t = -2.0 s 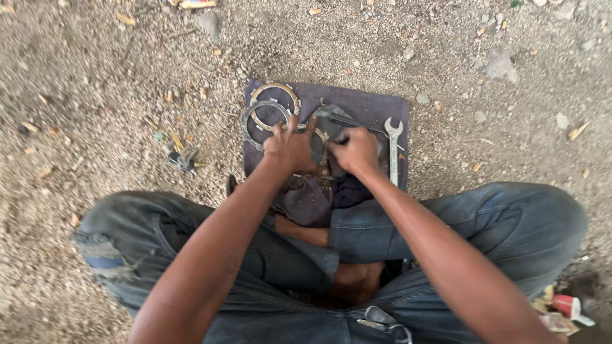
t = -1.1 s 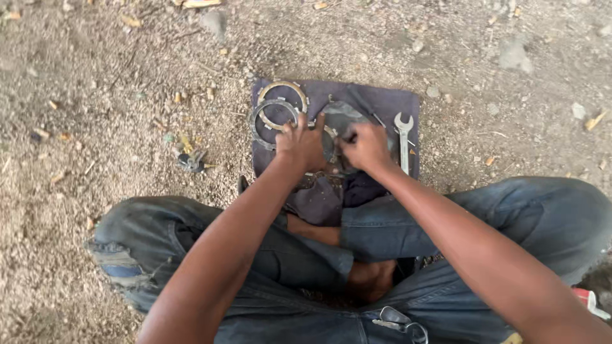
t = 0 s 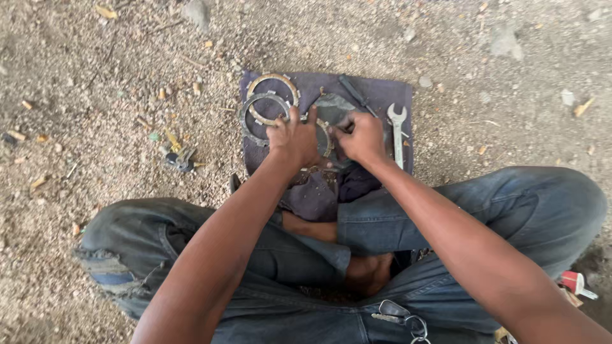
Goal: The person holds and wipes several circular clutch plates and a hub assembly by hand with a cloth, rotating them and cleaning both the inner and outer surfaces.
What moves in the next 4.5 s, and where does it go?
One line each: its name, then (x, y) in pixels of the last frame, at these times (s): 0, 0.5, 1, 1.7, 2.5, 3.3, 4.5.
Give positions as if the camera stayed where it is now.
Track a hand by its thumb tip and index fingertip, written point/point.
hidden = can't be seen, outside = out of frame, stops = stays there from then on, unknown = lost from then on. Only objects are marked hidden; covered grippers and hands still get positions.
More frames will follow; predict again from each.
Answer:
bronze toothed clutch plate: (306, 141) (309, 141) (309, 141) (309, 139) (308, 140) (311, 139) (317, 131)
right hand: (331, 129)/(340, 129) (331, 132)/(343, 131) (328, 128)/(338, 127) (325, 130)/(336, 127) (324, 129)/(339, 128) (329, 126)/(345, 126) (337, 134)/(351, 137)

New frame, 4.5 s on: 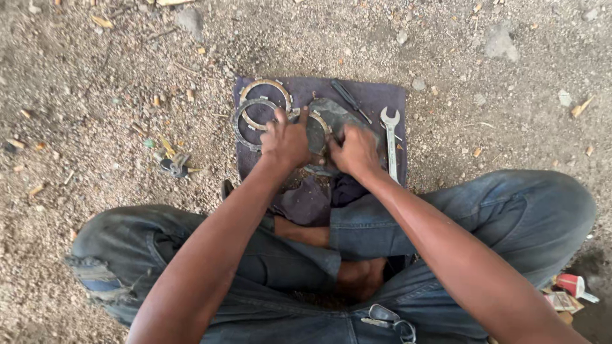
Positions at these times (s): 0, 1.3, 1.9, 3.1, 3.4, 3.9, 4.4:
small dark folded sandpaper piece: (338, 138) (337, 132) (341, 138) (337, 126) (337, 127) (351, 133) (333, 123)
right hand: (327, 137)/(342, 141) (330, 132)/(342, 134) (331, 135)/(345, 140) (333, 128)/(343, 123) (334, 131)/(343, 124) (343, 127)/(344, 129) (330, 129)/(333, 120)

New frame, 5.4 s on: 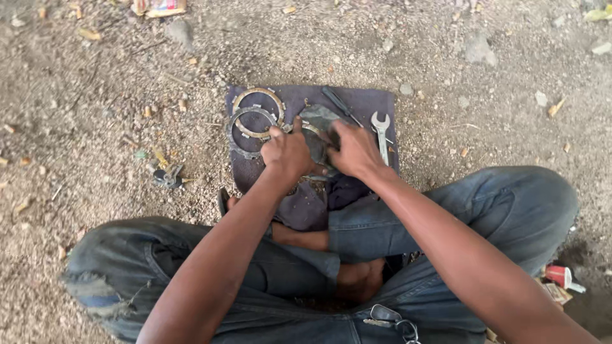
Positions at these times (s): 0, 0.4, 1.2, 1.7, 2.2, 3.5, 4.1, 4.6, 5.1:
small dark folded sandpaper piece: (332, 138) (332, 133) (321, 133) (321, 134) (322, 131) (330, 139) (337, 136) (339, 149) (337, 147)
right hand: (329, 149)/(332, 130) (326, 135)/(326, 122) (320, 141)/(330, 130) (319, 140)/(328, 130) (319, 139)/(327, 126) (327, 142)/(332, 133) (333, 143)/(337, 136) (335, 156)/(338, 151) (329, 143)/(345, 148)

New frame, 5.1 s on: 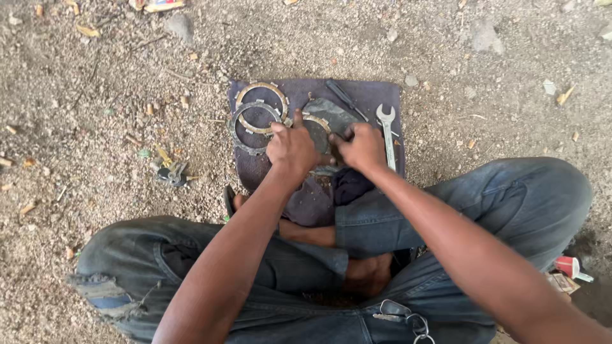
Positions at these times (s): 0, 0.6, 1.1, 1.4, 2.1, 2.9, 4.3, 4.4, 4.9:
small dark folded sandpaper piece: (339, 141) (335, 128) (331, 123) (329, 119) (328, 126) (332, 116) (339, 122) stops
left hand: (333, 162)/(290, 107) (329, 166)/(288, 110) (331, 166)/(288, 108) (331, 165)/(288, 108) (329, 165)/(286, 107) (329, 164)/(285, 109) (322, 174)/(292, 104) (322, 174)/(296, 107) (319, 170)/(301, 104)
right hand: (331, 138)/(347, 143) (324, 132)/(341, 134) (322, 126)/(341, 128) (323, 121)/(338, 120) (318, 129)/(335, 129) (321, 121)/(340, 121) (337, 109)/(347, 110) (342, 105)/(349, 105) (335, 128)/(342, 124)

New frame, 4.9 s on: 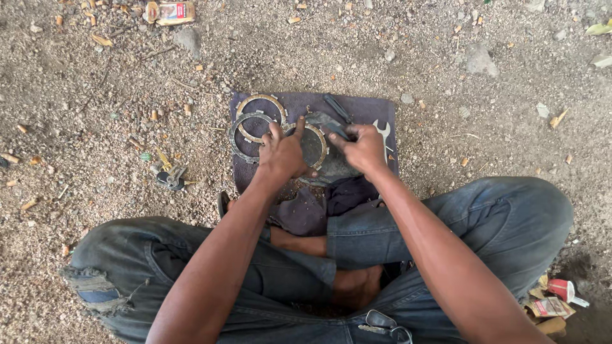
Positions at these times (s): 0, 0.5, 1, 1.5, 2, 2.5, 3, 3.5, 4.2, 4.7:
bronze toothed clutch plate: (303, 149) (303, 150) (300, 149) (301, 151) (300, 150) (301, 150) (304, 151) (314, 167) (320, 160) (324, 161)
small dark folded sandpaper piece: (339, 133) (322, 125) (321, 128) (317, 119) (322, 129) (324, 126) (351, 113) (347, 131) (342, 130) (320, 143)
left hand: (314, 179)/(299, 115) (313, 180)/(299, 116) (312, 181)/(297, 116) (311, 181)/(298, 117) (308, 180)/(296, 116) (310, 180)/(298, 117) (319, 172)/(293, 122) (295, 145)/(284, 147) (304, 167)/(298, 129) (308, 182)/(305, 139)
right hand: (332, 139)/(339, 136) (316, 139)/(330, 133) (318, 142)/(329, 134) (316, 130)/(330, 126) (318, 142)/(332, 135) (319, 138)/(333, 136) (343, 123)/(350, 122) (333, 136)/(339, 126) (330, 132)/(332, 125) (310, 149)/(313, 141)

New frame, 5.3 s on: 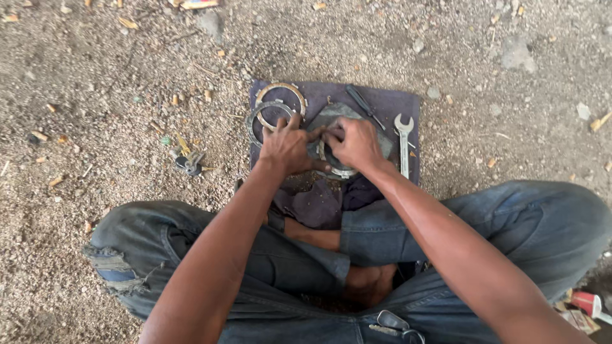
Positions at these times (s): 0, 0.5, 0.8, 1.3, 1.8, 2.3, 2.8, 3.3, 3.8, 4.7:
bronze toothed clutch plate: (340, 154) (338, 155) (340, 154) (338, 151) (338, 152) (337, 151) (339, 150) (339, 150) (340, 156) (336, 121)
small dark folded sandpaper piece: (334, 134) (331, 135) (334, 132) (332, 127) (329, 132) (328, 134) (328, 132) (334, 135) (336, 131) (358, 143)
left hand: (329, 175)/(324, 130) (327, 176)/(322, 131) (329, 175)/(321, 130) (323, 171)/(291, 114) (322, 171)/(293, 119) (322, 167)/(294, 118) (321, 160)/(297, 118) (327, 168)/(294, 116) (325, 161)/(304, 132) (327, 114)/(332, 130)
right hand: (325, 135)/(332, 130) (323, 137)/(337, 140) (325, 134)/(331, 132) (320, 132)/(330, 131) (320, 136)/(326, 131) (322, 139)/(331, 136) (319, 139)/(329, 135) (325, 143)/(328, 132) (335, 142)/(342, 120) (343, 121)/(344, 112)

